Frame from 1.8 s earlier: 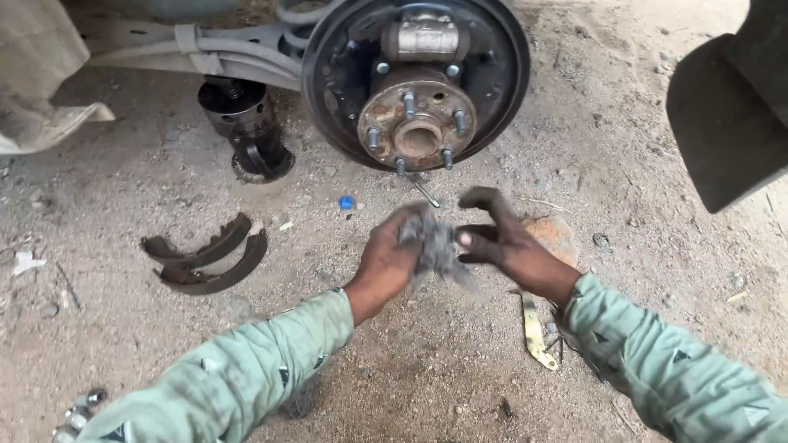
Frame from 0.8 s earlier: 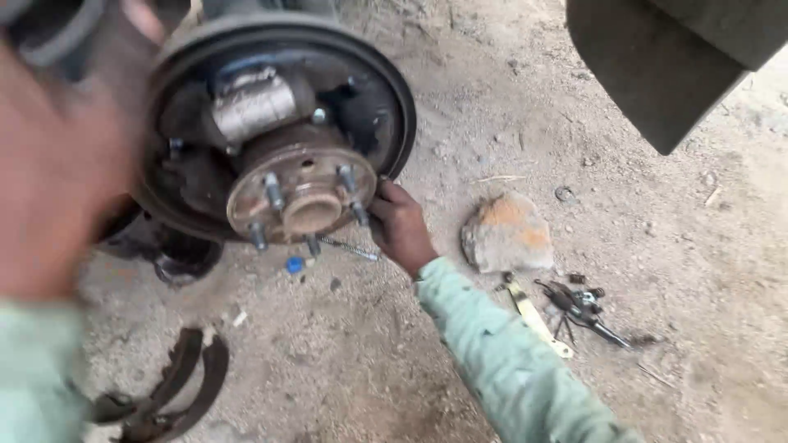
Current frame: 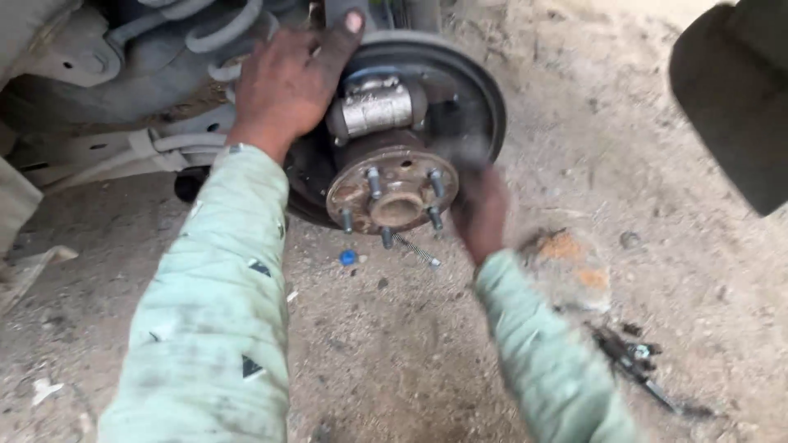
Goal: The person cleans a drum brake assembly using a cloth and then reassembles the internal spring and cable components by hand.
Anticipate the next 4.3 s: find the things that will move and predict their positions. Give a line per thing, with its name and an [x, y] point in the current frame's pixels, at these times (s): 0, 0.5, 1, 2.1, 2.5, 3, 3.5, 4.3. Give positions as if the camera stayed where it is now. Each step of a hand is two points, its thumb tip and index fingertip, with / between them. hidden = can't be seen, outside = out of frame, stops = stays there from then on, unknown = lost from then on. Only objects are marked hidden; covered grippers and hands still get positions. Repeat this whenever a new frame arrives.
grey cleaning cloth: [465, 158] [440, 140] [451, 117] [466, 149] [471, 158] [451, 120] [448, 61] [457, 124]
left hand: [356, 22]/[334, 36] [355, 27]/[330, 41] [354, 28]/[322, 39] [355, 38]/[322, 45] [349, 45]/[324, 47] [360, 38]/[330, 39] [362, 38]/[330, 48] [361, 44]/[331, 59]
right hand: [459, 187]/[455, 171] [457, 147]/[453, 154] [402, 130]/[426, 121] [446, 155]/[419, 129] [487, 155]/[467, 137] [458, 163]/[443, 141] [462, 113]/[446, 92] [461, 155]/[443, 133]

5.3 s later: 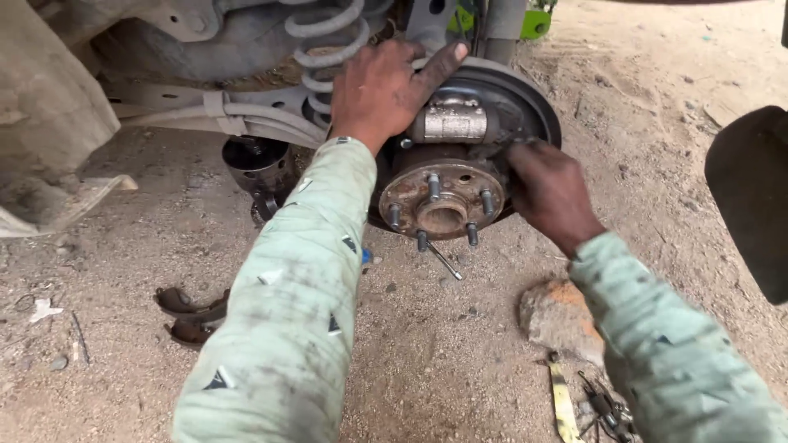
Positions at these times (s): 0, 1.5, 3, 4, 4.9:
grey cleaning cloth: [507, 153] hidden [355, 213] [502, 248] [421, 253]
thin metal brake cable: [445, 261] [445, 261] hidden [376, 204] [336, 193]
left hand: [465, 57]/[415, 54] outside [309, 219]/[317, 217] [397, 238]/[397, 225] [355, 206]/[323, 117]
right hand: [509, 168]/[509, 163] [376, 163]/[375, 152] [352, 265]/[353, 265] [521, 254]/[519, 240] [427, 243]/[438, 235]

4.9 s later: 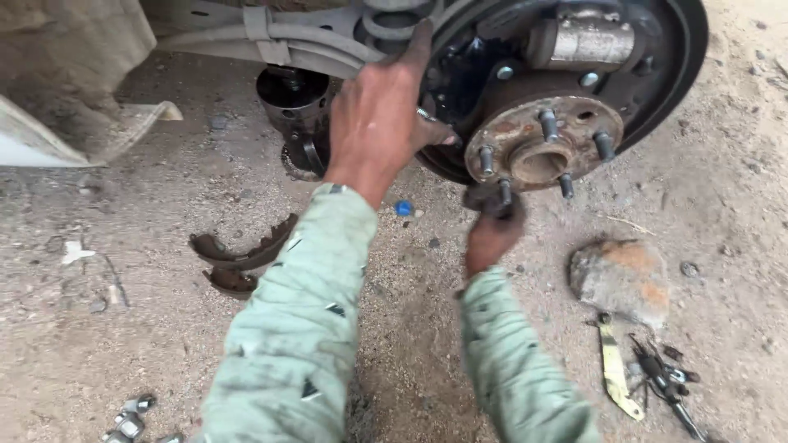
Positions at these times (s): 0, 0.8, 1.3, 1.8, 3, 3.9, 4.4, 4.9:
grey cleaning cloth: [490, 197] [487, 202] [496, 191] [453, 188] [397, 171] [401, 184] [371, 165] [421, 80]
thin metal brake cable: [427, 117] [421, 114] [418, 105] [412, 101] [418, 101] [484, 176] [518, 215] [518, 215]
left hand: [446, 134]/[425, 17] [442, 135]/[416, 20] [437, 131]/[415, 15] [433, 127]/[414, 14] [441, 123]/[419, 17] [447, 141]/[410, 39] [385, 158]/[379, 141] [421, 110]/[440, 86]
right hand: [498, 186]/[510, 177] [489, 192]/[488, 182] [486, 206]/[488, 189] [449, 191]/[448, 176] [387, 160]/[406, 134] [389, 185]/[408, 155] [396, 224]/[411, 194] [424, 269]/[429, 249]

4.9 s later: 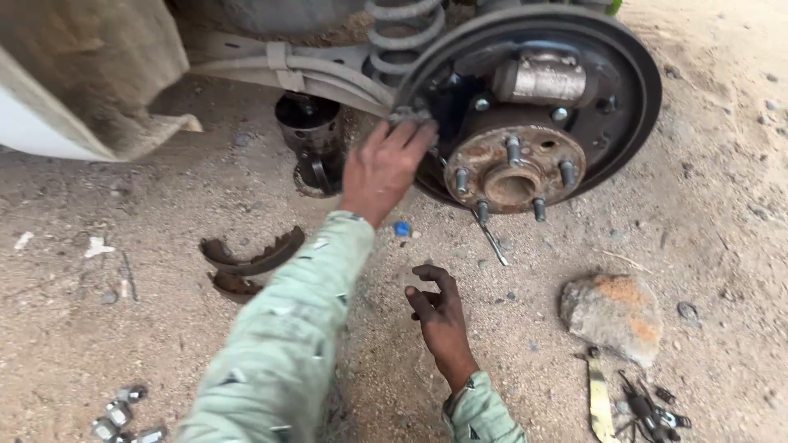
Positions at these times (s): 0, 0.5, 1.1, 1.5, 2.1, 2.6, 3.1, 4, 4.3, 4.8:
grey cleaning cloth: [412, 119] [427, 116] [420, 164] [432, 122] [418, 159] [435, 127] [431, 197] [463, 198] [434, 190] [437, 187]
left hand: [412, 145]/[429, 125] [412, 110]/[413, 95] [410, 165]/[400, 144] [422, 116]/[418, 89] [408, 146]/[391, 116] [417, 117]/[406, 96] [438, 203]/[421, 188] [455, 178]/[465, 165] [460, 140]/[476, 127] [433, 123]/[457, 99]
right hand: [409, 290]/[417, 273] [419, 297]/[420, 287] [415, 290]/[418, 276] [417, 293]/[420, 283] [434, 265]/[434, 259] [431, 260]/[431, 252] [448, 276]/[448, 264] [451, 272]/[446, 262] [584, 296]/[570, 280] [563, 282]/[543, 266]

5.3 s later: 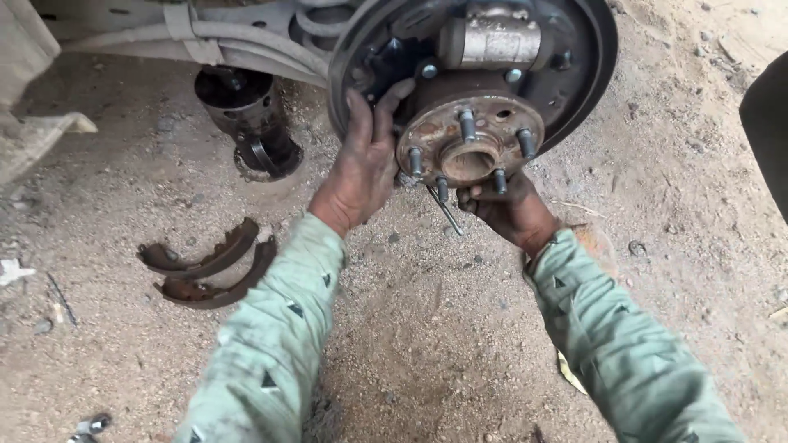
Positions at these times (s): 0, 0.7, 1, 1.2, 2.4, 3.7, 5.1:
left hand: [343, 105]/[410, 90] [414, 107]/[420, 90] [422, 126]/[407, 103] [424, 126]/[397, 91] [436, 186]/[394, 154] [413, 200]/[412, 181] [407, 173]/[415, 156]
right hand: [470, 192]/[470, 153] [489, 186]/[479, 168] [480, 201]/[474, 170] [477, 209]/[472, 193] [489, 160]/[486, 144] [488, 184]/[483, 150] [517, 166]/[510, 152]

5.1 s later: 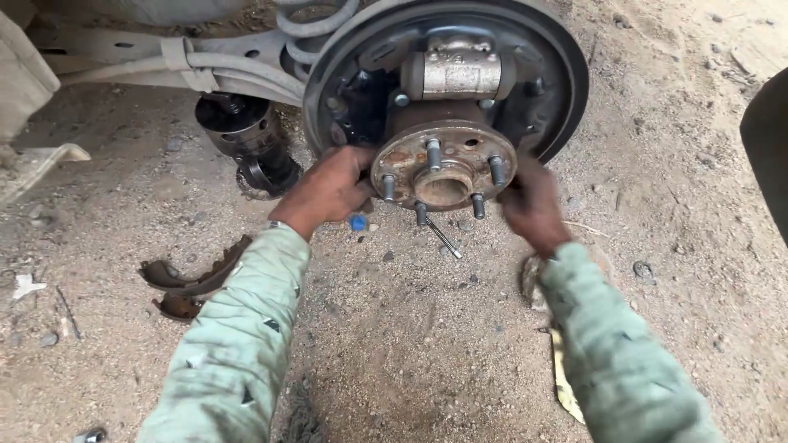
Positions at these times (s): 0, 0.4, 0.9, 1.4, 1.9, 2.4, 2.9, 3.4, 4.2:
grey cleaning cloth: hidden [569, 170] [562, 174] [487, 200] [502, 197] [459, 225] [406, 208] [453, 186] [549, 142]
left hand: [380, 190]/[390, 173] [374, 144]/[380, 141] [343, 174]/[336, 169] [267, 201]/[262, 201] [250, 166]/[258, 162] [393, 237]/[387, 221] [371, 205]/[361, 181] [381, 204]/[370, 198] [352, 170]/[349, 146]
right hand: [498, 183]/[490, 169] [636, 167]/[624, 160] [688, 190]/[693, 176] [556, 217]/[552, 206] [593, 190]/[584, 179] [478, 236]/[475, 194] [468, 251]/[450, 269] [499, 150]/[489, 161] [601, 127]/[603, 131]

